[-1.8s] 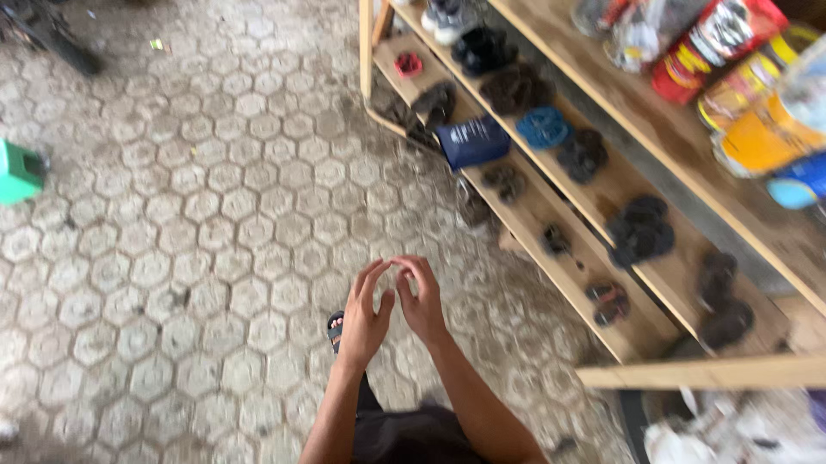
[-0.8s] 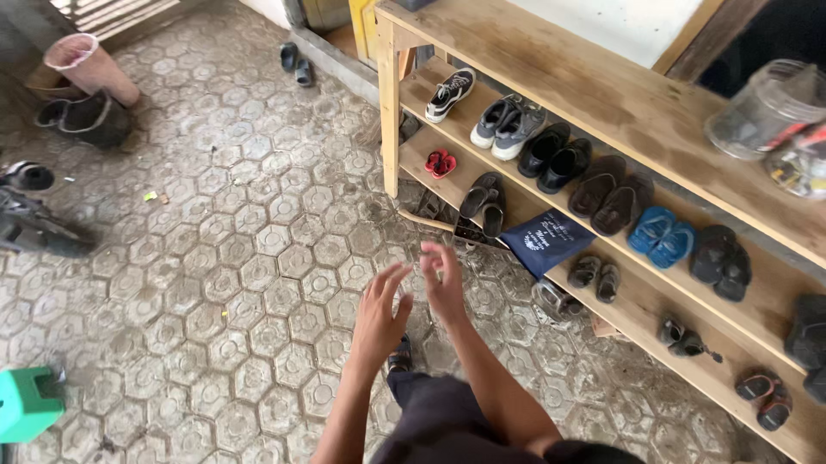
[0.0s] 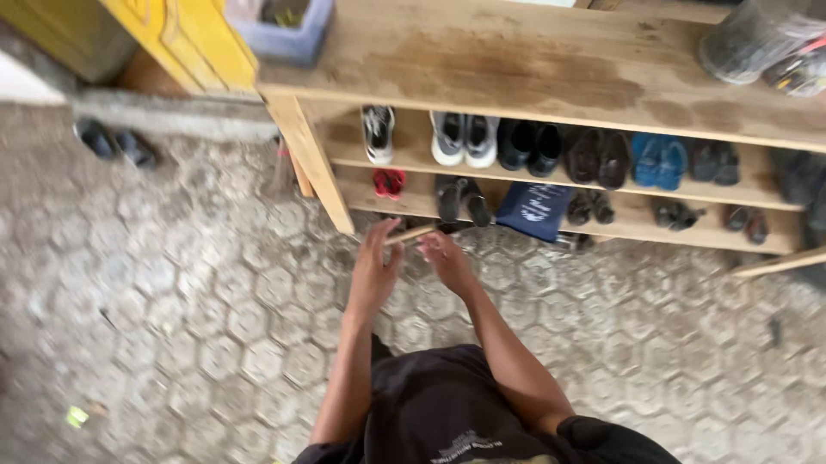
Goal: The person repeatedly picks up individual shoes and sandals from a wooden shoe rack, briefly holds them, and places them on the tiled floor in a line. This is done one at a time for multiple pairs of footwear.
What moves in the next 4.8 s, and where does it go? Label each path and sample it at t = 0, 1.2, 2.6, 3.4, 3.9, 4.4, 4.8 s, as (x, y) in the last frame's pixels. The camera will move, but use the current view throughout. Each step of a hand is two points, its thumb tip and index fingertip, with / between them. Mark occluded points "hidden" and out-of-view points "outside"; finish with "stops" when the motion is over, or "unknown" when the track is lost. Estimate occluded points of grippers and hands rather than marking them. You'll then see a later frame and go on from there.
black canvas sneaker with white laces: (378, 133) (407, 181) (574, 254) outside outside outside outside
left hand: (399, 241)/(395, 216) (364, 194)/(366, 177) (537, 296)/(556, 252) outside outside outside outside
right hand: (423, 244)/(419, 237) (413, 146)/(407, 157) (573, 315)/(623, 288) outside outside outside outside

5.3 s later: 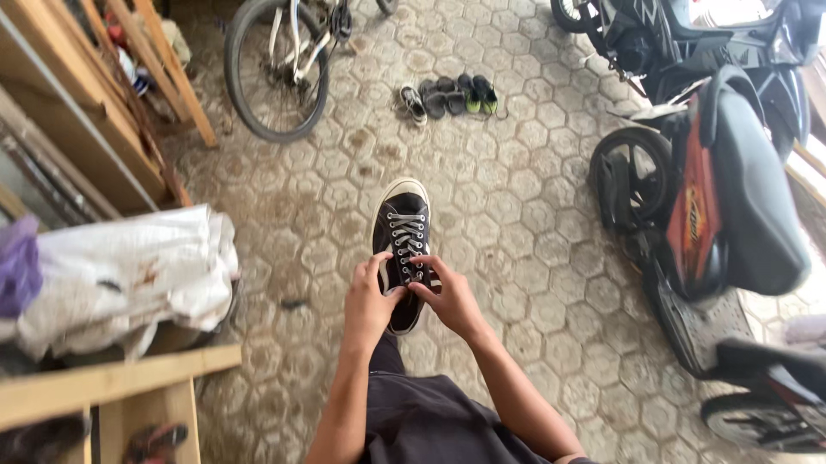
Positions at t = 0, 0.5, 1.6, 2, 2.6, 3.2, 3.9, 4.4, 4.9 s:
black canvas sneaker with white laces: (403, 249) (402, 172) (422, 135) (407, 145) (383, 149) (383, 149) (383, 149) hidden hidden
left hand: (402, 287)/(386, 252) (386, 184)/(377, 147) (426, 101)/(414, 84) (418, 106)/(412, 97) (414, 102)/(409, 94) (384, 91)/(377, 77) (304, 220)/(290, 223) (357, 360)/(350, 370) outside
right hand: (411, 284)/(414, 259) (401, 183)/(401, 150) (439, 123)/(440, 116) (426, 127)/(423, 118) (406, 118)/(403, 105) (390, 84)/(387, 71) (300, 215)/(294, 213) (346, 363)/(339, 368) outside

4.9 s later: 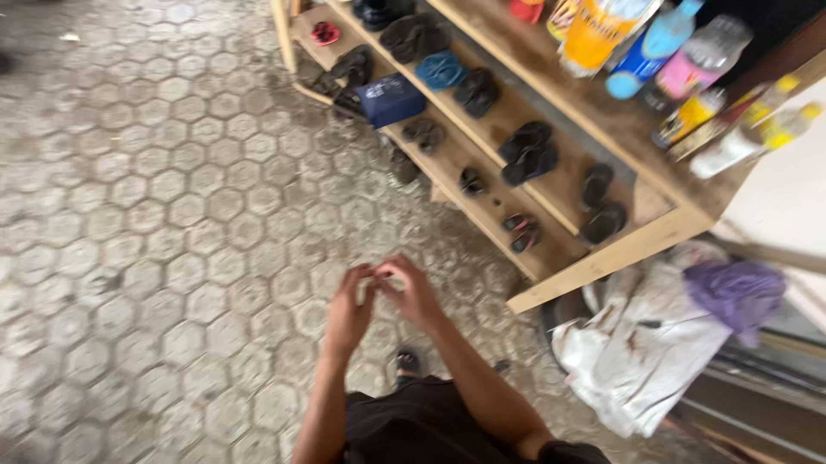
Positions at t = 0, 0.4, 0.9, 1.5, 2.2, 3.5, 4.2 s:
left hand: (372, 282)/(371, 269) (352, 174)/(350, 168) (261, 42)/(262, 31) outside outside outside outside
right hand: (376, 281)/(379, 273) (358, 174)/(360, 169) (285, 46)/(289, 47) outside outside outside outside

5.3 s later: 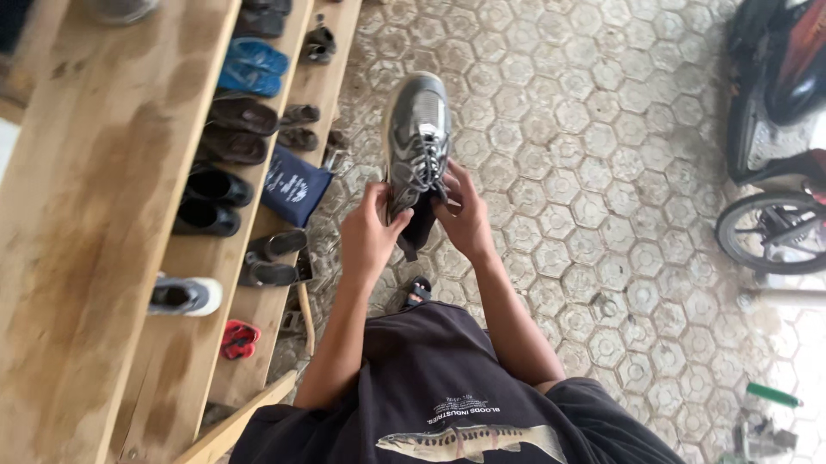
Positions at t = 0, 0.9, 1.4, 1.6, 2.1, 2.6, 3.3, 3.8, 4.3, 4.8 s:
gray and silver running shoe: (417, 155) (469, 40) outside outside outside outside outside outside outside outside
left hand: (411, 211)/(388, 192) (460, 12)/outside outside outside outside outside outside outside outside outside
right hand: (437, 203)/(451, 163) (517, 26)/(512, 12) outside outside outside outside outside outside outside outside

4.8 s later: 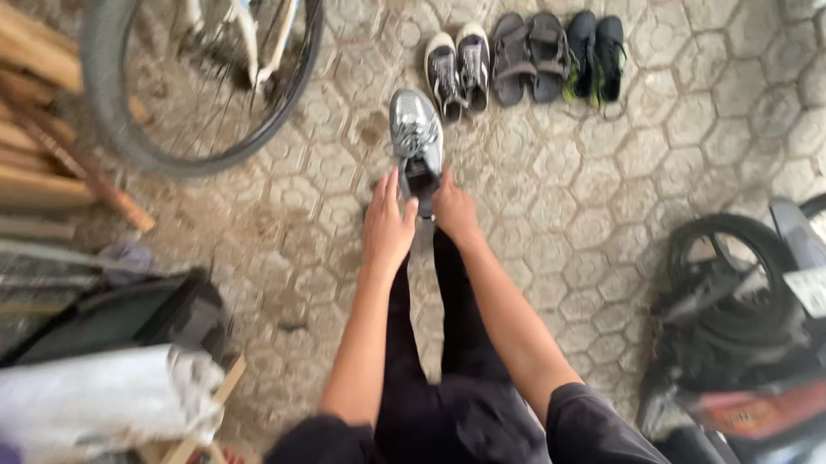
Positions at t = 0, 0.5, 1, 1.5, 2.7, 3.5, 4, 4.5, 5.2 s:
gray and silver running shoe: (417, 148) (393, 111) (357, 119) (357, 119) (357, 119) hidden hidden hidden hidden
left hand: (416, 198)/(392, 166) (413, 178)/(397, 156) (405, 173)/(389, 150) (376, 237)/(363, 209) outside outside outside outside outside
right hand: (439, 193)/(449, 166) (412, 130)/(415, 113) (390, 134)/(404, 119) (378, 224)/(369, 203) outside outside outside outside outside

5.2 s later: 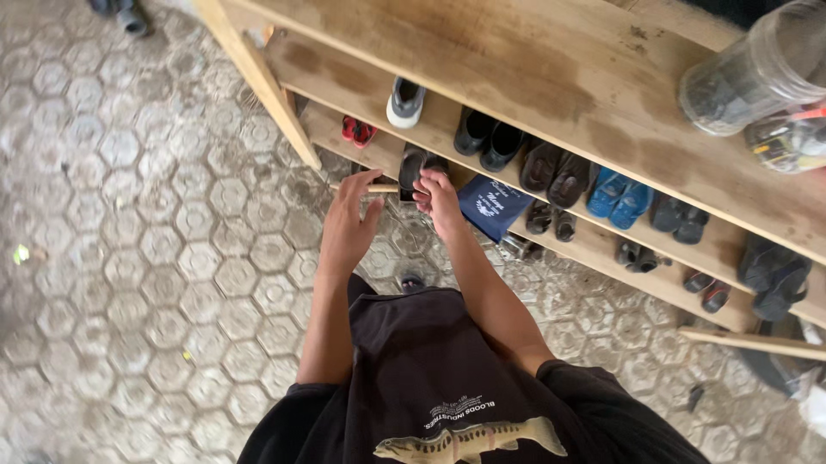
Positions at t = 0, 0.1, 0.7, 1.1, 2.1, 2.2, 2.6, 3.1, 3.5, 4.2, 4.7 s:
gray and silver running shoe: (407, 102) (407, 102) (414, 143) (419, 173) (574, 416) (587, 447) outside outside outside outside outside
left hand: (380, 200)/(375, 170) (371, 178)/(367, 147) (317, 137)/(330, 116) (393, 167)/(385, 170) (507, 396)/(532, 389) (526, 427)/(554, 422) outside outside outside outside outside
right hand: (425, 178)/(422, 172) (420, 171)/(417, 170) (423, 128)/(416, 135) (422, 190)/(415, 192) (528, 441)/outside outside outside outside outside outside outside

